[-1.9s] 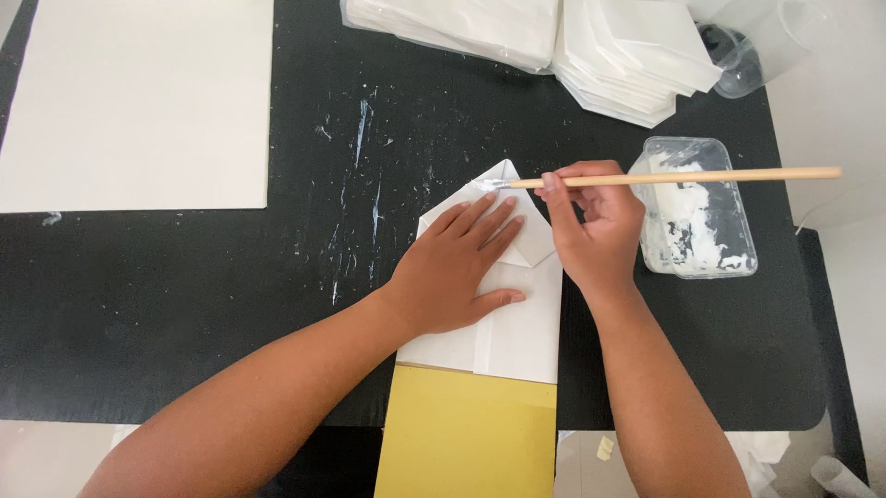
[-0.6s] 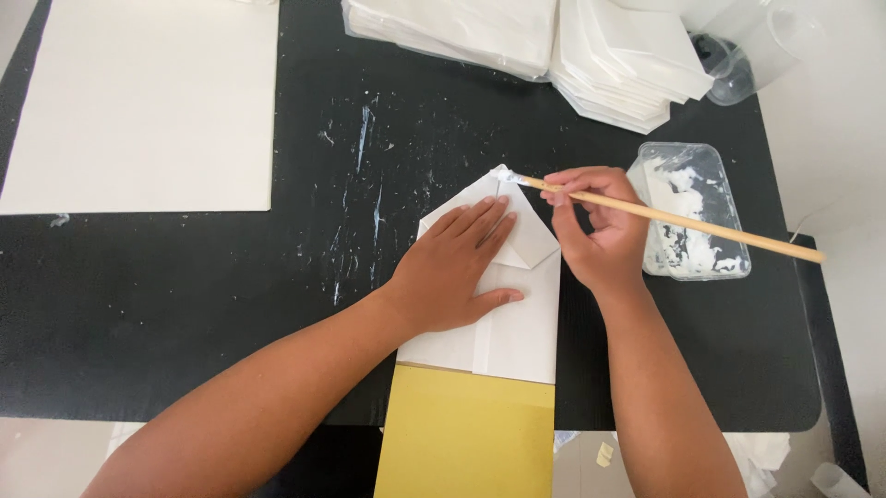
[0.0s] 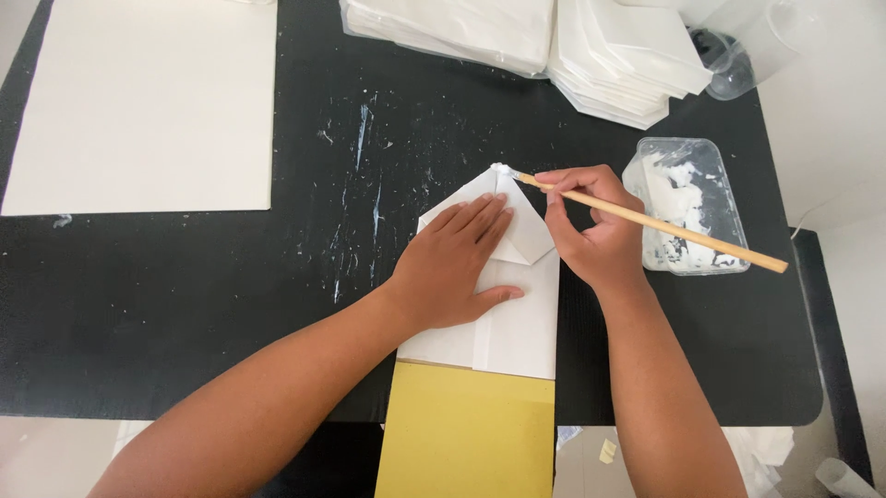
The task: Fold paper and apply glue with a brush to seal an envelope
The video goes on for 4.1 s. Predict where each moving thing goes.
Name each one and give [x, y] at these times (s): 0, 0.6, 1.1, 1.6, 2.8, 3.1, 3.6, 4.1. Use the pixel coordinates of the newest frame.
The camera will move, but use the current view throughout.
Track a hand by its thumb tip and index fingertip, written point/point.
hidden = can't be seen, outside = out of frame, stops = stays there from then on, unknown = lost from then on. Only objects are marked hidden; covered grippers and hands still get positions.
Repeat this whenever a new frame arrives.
wooden glue brush: [642, 219] [635, 238] [651, 240] [674, 225] [691, 196] [679, 200] [647, 196] [658, 204]
left hand: [524, 295]/[509, 215] [524, 294]/[508, 214] [524, 294]/[508, 214] [523, 293]/[508, 213] [512, 282]/[504, 224] [510, 290]/[504, 233] [507, 290]/[502, 235] [517, 282]/[505, 218]
right hand: [555, 192]/[559, 195] [553, 203]/[556, 211] [567, 207]/[560, 210] [574, 197]/[576, 200] [576, 191]/[585, 174] [568, 185]/[585, 169] [554, 172]/[561, 165] [556, 182]/[565, 170]

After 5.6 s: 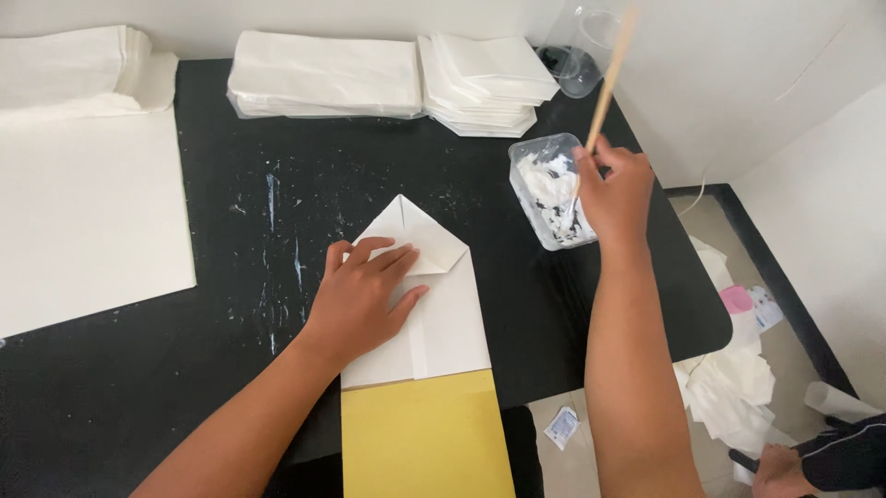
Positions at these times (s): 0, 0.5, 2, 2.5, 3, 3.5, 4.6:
wooden glue brush: [602, 111] [565, 145] [549, 141] stops
left hand: [419, 292]/[414, 259] [418, 285]/[413, 255] [392, 248]/[394, 204] [385, 231]/[395, 187] [395, 295]/[389, 232] [393, 288]/[393, 261] [392, 275]/[394, 261]
right hand: [573, 154]/[587, 140] [554, 168]/[580, 144] [412, 258]/[414, 192] [414, 224]/[401, 185] [426, 253]/[406, 223] [426, 261]/[408, 258] [425, 266]/[409, 261]

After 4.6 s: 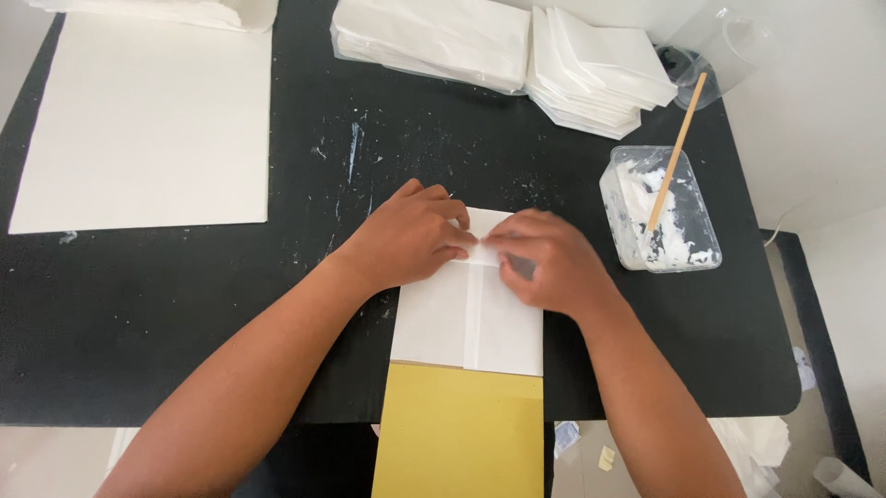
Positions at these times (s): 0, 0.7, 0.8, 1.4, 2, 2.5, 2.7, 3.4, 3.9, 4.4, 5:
folded white paper envelope: [471, 290] [472, 293] [472, 293] [472, 292] [471, 295] [472, 294] [471, 295] [470, 294] [471, 295] [465, 298] [499, 314]
left hand: [467, 258]/[469, 244] [464, 253]/[458, 223] [466, 257]/[467, 242] [463, 255]/[445, 215] [464, 257]/[459, 220] [464, 262]/[451, 217] [472, 263]/[465, 217] [461, 264]/[463, 237] [459, 269]/[454, 219] [453, 233]/[456, 202] [481, 212]/[478, 188]
right hand: [502, 256]/[486, 247] [506, 244]/[490, 238] [524, 233]/[511, 226] [521, 232]/[506, 227] [512, 246]/[495, 244] [508, 249]/[498, 232] [501, 265]/[492, 239] [504, 260]/[494, 250] [516, 244]/[511, 231] [507, 251]/[510, 210] [531, 217]/[535, 196]

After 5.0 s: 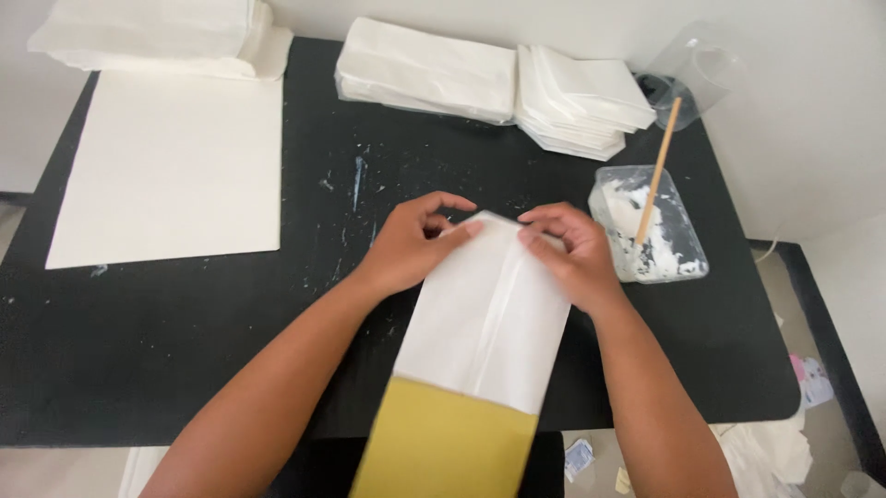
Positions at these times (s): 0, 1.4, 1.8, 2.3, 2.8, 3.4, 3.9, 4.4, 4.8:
folded white paper envelope: [485, 311] [642, 142] [680, 121] [595, 90] [589, 81] stops
yellow and brown cardboard template: [460, 411] [339, 121] [313, 109] [311, 121] [319, 119] [400, 145] [517, 235] [479, 271] [465, 281]
white paper sheet: [177, 160] [177, 160] [177, 160] [177, 160] [177, 160] [177, 160] [177, 160] [177, 160] [134, 163]
left hand: [475, 232]/[473, 210] [259, 149]/[269, 123] [253, 140]/[248, 124] [274, 148]/[300, 159] [282, 149]/[308, 159] [427, 201]/[460, 189] [328, 254]/[326, 175] [231, 229]/[255, 202] [209, 199]/[204, 168]
right hand: [524, 234]/[526, 215] [718, 194]/[712, 201] [726, 194]/[736, 184] [591, 101]/[622, 91] [583, 96]/[612, 78] [521, 171]/[493, 159] [580, 170]/[575, 157] [532, 194]/[522, 188] [516, 204]/[509, 200]

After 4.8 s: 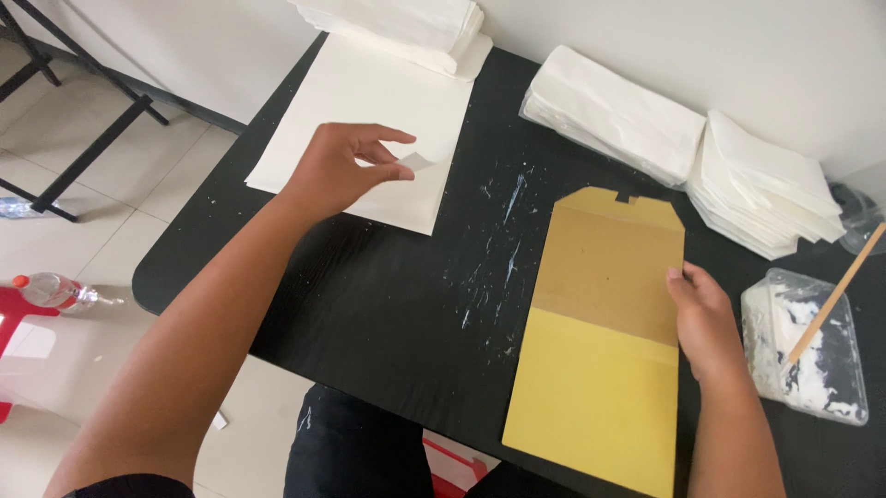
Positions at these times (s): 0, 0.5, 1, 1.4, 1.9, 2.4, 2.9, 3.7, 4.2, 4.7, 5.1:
yellow and brown cardboard template: [604, 329] [585, 340] stops
white paper sheet: [367, 125] [338, 107] [316, 91] [314, 89] [324, 99] [307, 79] [249, 42] [433, 141] [703, 204] [589, 238] [632, 226]
left hand: [410, 174]/[413, 146] [407, 216]/[422, 170] [387, 203]/[409, 168] [379, 205]/[410, 174] [370, 197]/[401, 171] [358, 158]/[384, 152] [345, 124]/[358, 131] [333, 174]/[329, 160] [565, 103]/[564, 74] [492, 140]/[480, 121] [528, 144]/[520, 135]
right hand: [673, 272]/[661, 264] [625, 253]/[656, 224] [413, 60]/[407, 54] [417, 46]/[415, 57] [430, 65]/[421, 54] [420, 50]/[423, 55] [414, 44]/[409, 39] [627, 225]/[653, 199] outside [702, 264]/[705, 240] [772, 255]/[766, 234]

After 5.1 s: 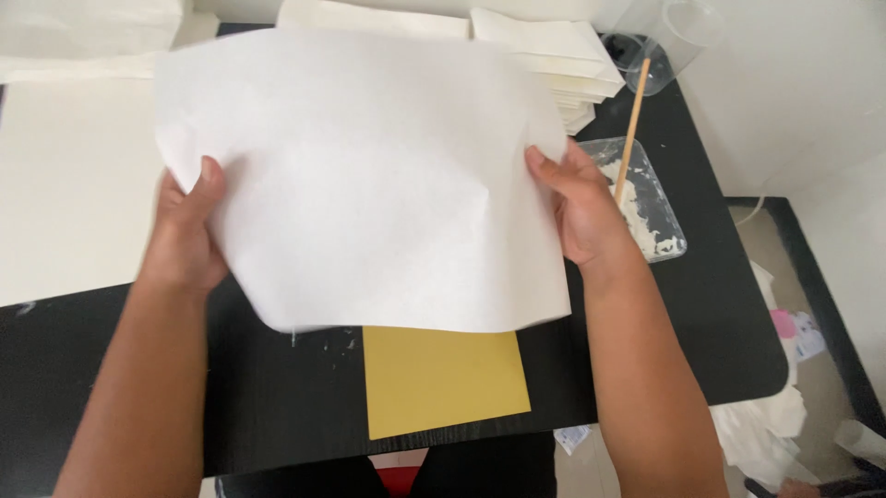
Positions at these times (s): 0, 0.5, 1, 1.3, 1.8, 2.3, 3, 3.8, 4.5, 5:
yellow and brown cardboard template: [443, 353] [443, 353] [444, 358] [399, 442] [185, 451] [183, 436] [284, 389] [395, 300] [407, 297] [416, 301]
white paper sheet: [374, 183] [379, 223] [403, 232] [404, 232] [384, 233] [388, 310] [397, 263] [387, 218] stops
left hand: [217, 142]/[227, 130] [150, 193]/[257, 139] [282, 228]/[294, 205] [275, 274]/[266, 270] [67, 340]/[86, 326] [120, 254]/[82, 257] [224, 189]/[232, 185] [335, 171]/[343, 172] [345, 174]/[346, 177] [347, 182]/[348, 180]
right hand: [529, 148]/[526, 127] [565, 133]/[567, 109] [556, 136]/[566, 118] [547, 135]/[559, 117] [528, 158]/[544, 136] [487, 204]/[499, 187] [475, 223]/[477, 185] [472, 197]/[470, 161] [467, 188]/[476, 159] [466, 186]/[473, 158]

